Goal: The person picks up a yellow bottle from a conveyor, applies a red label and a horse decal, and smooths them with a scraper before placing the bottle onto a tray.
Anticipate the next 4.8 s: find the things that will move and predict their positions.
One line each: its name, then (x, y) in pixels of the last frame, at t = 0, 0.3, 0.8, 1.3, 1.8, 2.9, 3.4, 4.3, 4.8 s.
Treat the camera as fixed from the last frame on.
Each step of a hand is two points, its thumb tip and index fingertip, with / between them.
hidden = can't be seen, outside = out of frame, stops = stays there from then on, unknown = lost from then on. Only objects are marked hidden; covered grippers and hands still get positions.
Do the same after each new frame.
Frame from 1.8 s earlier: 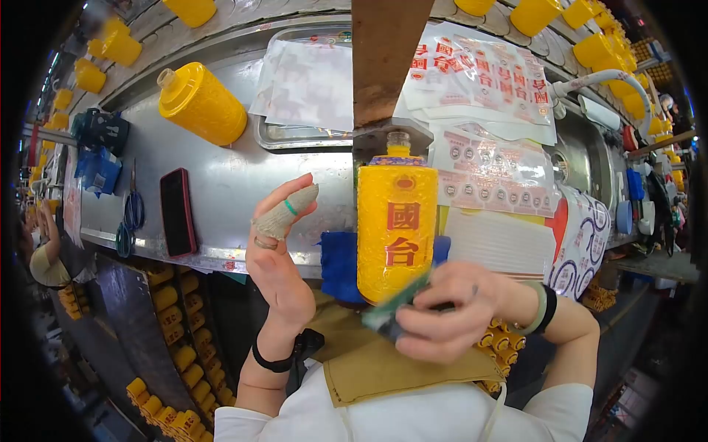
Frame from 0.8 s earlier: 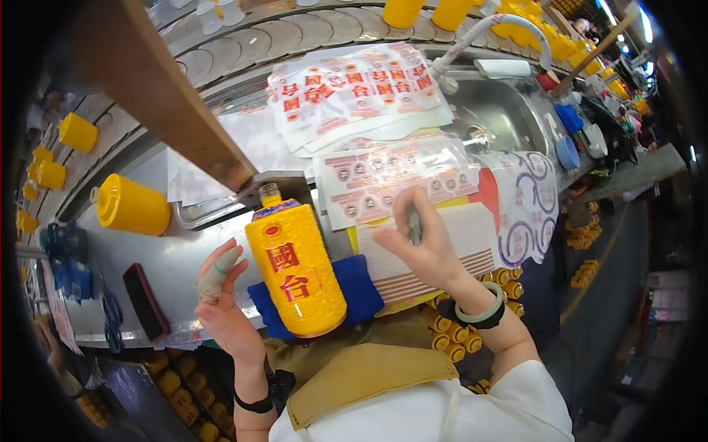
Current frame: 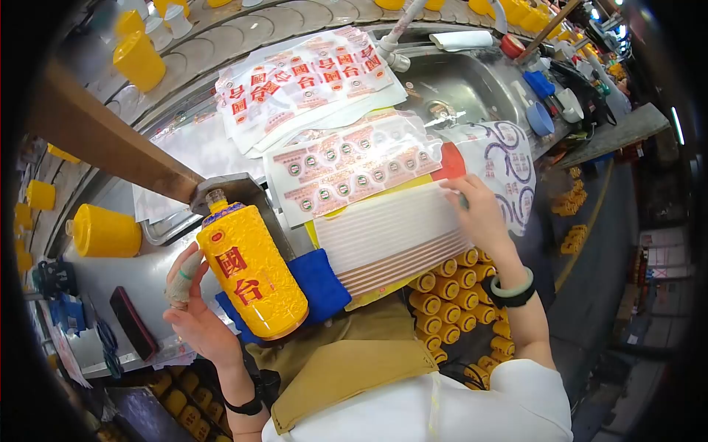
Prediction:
green and black scraper: (462, 200) (440, 175) (455, 116) (434, 116) (430, 134) hidden (305, 329) (297, 283) (300, 282)
small round emblem decal: hidden hidden hidden hidden hidden (431, 119) (266, 348) (265, 309) (266, 307)
left hand: (162, 315)/(192, 256) (156, 327)/(182, 267) (152, 323)/(178, 264) (150, 327)/(171, 269) (150, 321)/(176, 264) (158, 329)/(182, 265) (292, 352)/(200, 277) (278, 327)/(216, 275) (279, 329)/(215, 275)
right hand: (453, 196)/(446, 187) (444, 177)/(426, 157) (443, 120)/(443, 113) (423, 99)/(421, 101) (419, 128)/(395, 127) (442, 136)/(447, 133) (286, 341)/(278, 331) (261, 303)/(276, 275) (266, 301)/(277, 272)

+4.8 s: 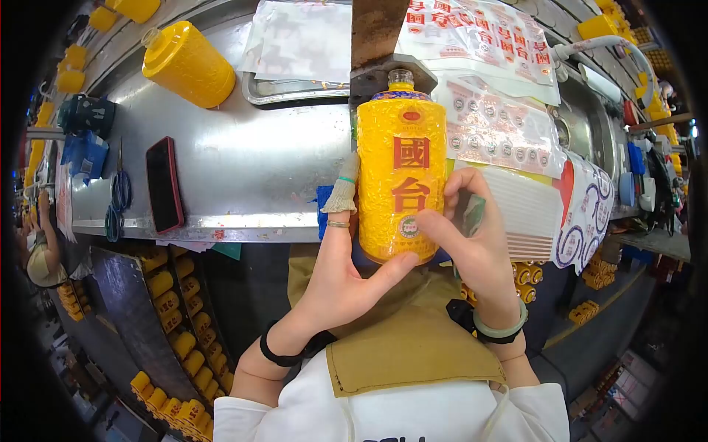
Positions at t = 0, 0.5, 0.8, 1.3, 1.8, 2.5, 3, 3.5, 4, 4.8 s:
green and black scraper: (473, 214) (474, 212) (475, 212) (475, 214) (474, 214) (474, 178) (442, 245) (459, 262) (465, 273) (443, 279)
small round emblem decal: (409, 227) (409, 226) (410, 227) (410, 227) (408, 228) (410, 227) (408, 227) (407, 227) (437, 222) (442, 221)
left hand: (406, 258)/(356, 161) (405, 261)/(357, 163) (405, 261)/(357, 164) (411, 256)/(354, 166) (411, 257)/(357, 165) (407, 253)/(360, 165) (384, 244)/(352, 164) (410, 275)/(350, 165) (408, 250)/(364, 175) (414, 250)/(366, 176)
right hand: (418, 219)/(443, 193) (418, 218)/(443, 192) (422, 217)/(443, 192) (417, 222)/(442, 192) (414, 222)/(442, 192) (489, 192)/(485, 156) (445, 291)/(430, 286) (464, 255)/(469, 234) (466, 265)/(474, 248) (449, 269)/(457, 249)

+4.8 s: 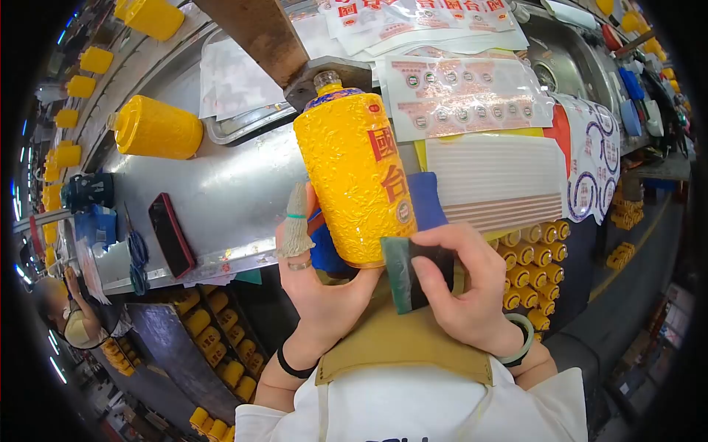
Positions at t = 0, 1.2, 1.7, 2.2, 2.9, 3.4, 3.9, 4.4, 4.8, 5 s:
green and black scraper: (416, 273) (394, 207) (455, 215) (454, 217) (425, 266) (447, 254) (428, 267) (447, 221) (397, 176) (391, 127)
small round emblem decal: (404, 212) (386, 218) (363, 228) (362, 224) (362, 228) (365, 228) (404, 214) (387, 221) (388, 226) (378, 224)
left hand: (387, 247)/(309, 190) (376, 250)/(307, 191) (367, 248)/(315, 198) (368, 250)/(391, 244) (352, 248)/(328, 225) (366, 245)/(328, 206) (374, 247)/(321, 198) (370, 246)/(316, 194) (372, 250)/(313, 201) (370, 245)/(315, 195)
right hand: (423, 261)/(424, 239) (401, 218)/(394, 193) (442, 231)/(466, 191) (460, 204)/(469, 171) (421, 254)/(426, 243) (441, 241)/(446, 231) (427, 253)/(429, 243) (452, 208)/(447, 193) (407, 209)/(379, 183) (422, 141)/(405, 123)

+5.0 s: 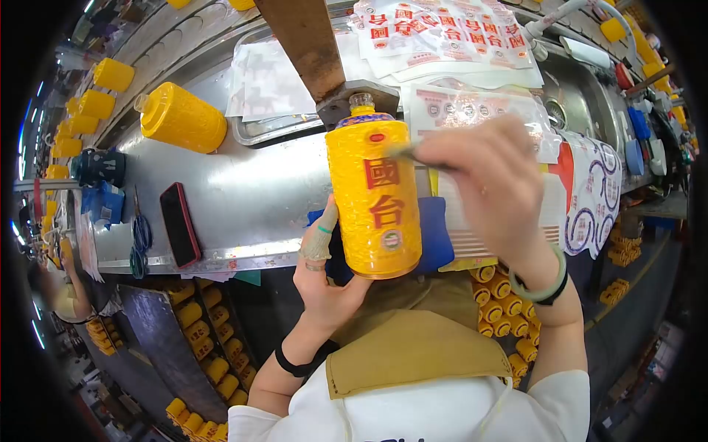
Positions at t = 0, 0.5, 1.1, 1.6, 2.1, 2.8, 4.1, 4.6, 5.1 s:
green and black scraper: (418, 155) (415, 112) (492, 143) (466, 90) (298, 48) (253, 46) outside outside hidden
small round emblem decal: (391, 240) (376, 243) hidden hidden hidden hidden hidden hidden hidden
white cover paper sheet: (274, 80) (274, 80) (274, 80) (274, 80) (302, 76) (312, 72) (273, 60) outside outside
gold horse decal: hidden hidden hidden hidden hidden hidden hidden (258, 89) (290, 64)
left hand: (380, 258)/(336, 207) (382, 251)/(336, 197) (413, 270)/(339, 186) (320, 223)/(291, 164) (260, 121)/(237, 95) (256, 117)/(236, 95) (245, 115)/(196, 96) (269, 110)/(223, 87) (281, 66)/(278, 49)
right hand: (443, 170)/(431, 153) (421, 128)/(416, 97) (488, 139)/(486, 104) (440, 85)/(439, 78) (296, 59)/(286, 51) (266, 53)/(254, 48) (238, 1)/outside unknown

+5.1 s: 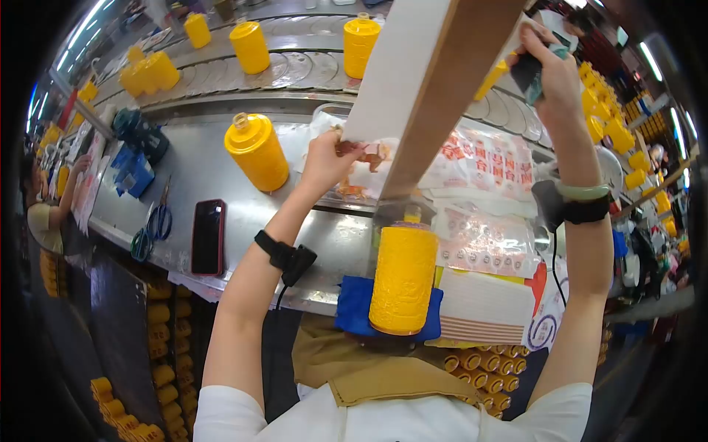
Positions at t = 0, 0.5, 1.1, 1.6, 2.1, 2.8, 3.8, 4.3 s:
green and black scraper: (533, 73) (625, 344) hidden hidden (462, 293) (456, 285) (449, 284) (449, 283)
white cover paper sheet: (404, 66) (610, 298) hidden hidden hidden hidden hidden hidden
gold horse decal: (367, 156) (354, 181) (357, 220) (411, 265) stops
left hand: (360, 154)/(361, 139) (347, 185)/(352, 174) (351, 236)/(351, 217) (409, 280)/(405, 249) (409, 285)/(390, 251) (398, 269)/(383, 229) (392, 266)/(379, 225) (390, 266)/(378, 229)
right hand: (524, 31)/(517, 26) (640, 326)/(638, 326) (551, 336)/(545, 330) (548, 367)/(547, 366) (442, 287)/(442, 277) (428, 273)/(436, 269) (421, 270)/(438, 271) (423, 269)/(437, 269)

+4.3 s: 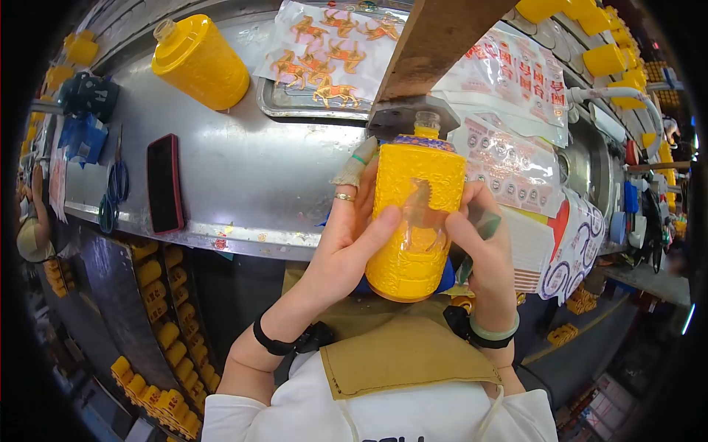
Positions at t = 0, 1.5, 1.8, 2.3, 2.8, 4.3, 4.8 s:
green and black scraper: (480, 238) (476, 241) (475, 242) (491, 201) (461, 171) (494, 180) (478, 184)
left hand: (396, 211)/(375, 148) (413, 248)/(377, 165) unknown
right hand: (445, 214)/(463, 212) (442, 218)/(460, 201) (443, 218)/(461, 203) (483, 204)/(498, 159) (478, 179)/(469, 150) (498, 186)/(513, 137) (478, 230)/(473, 216)

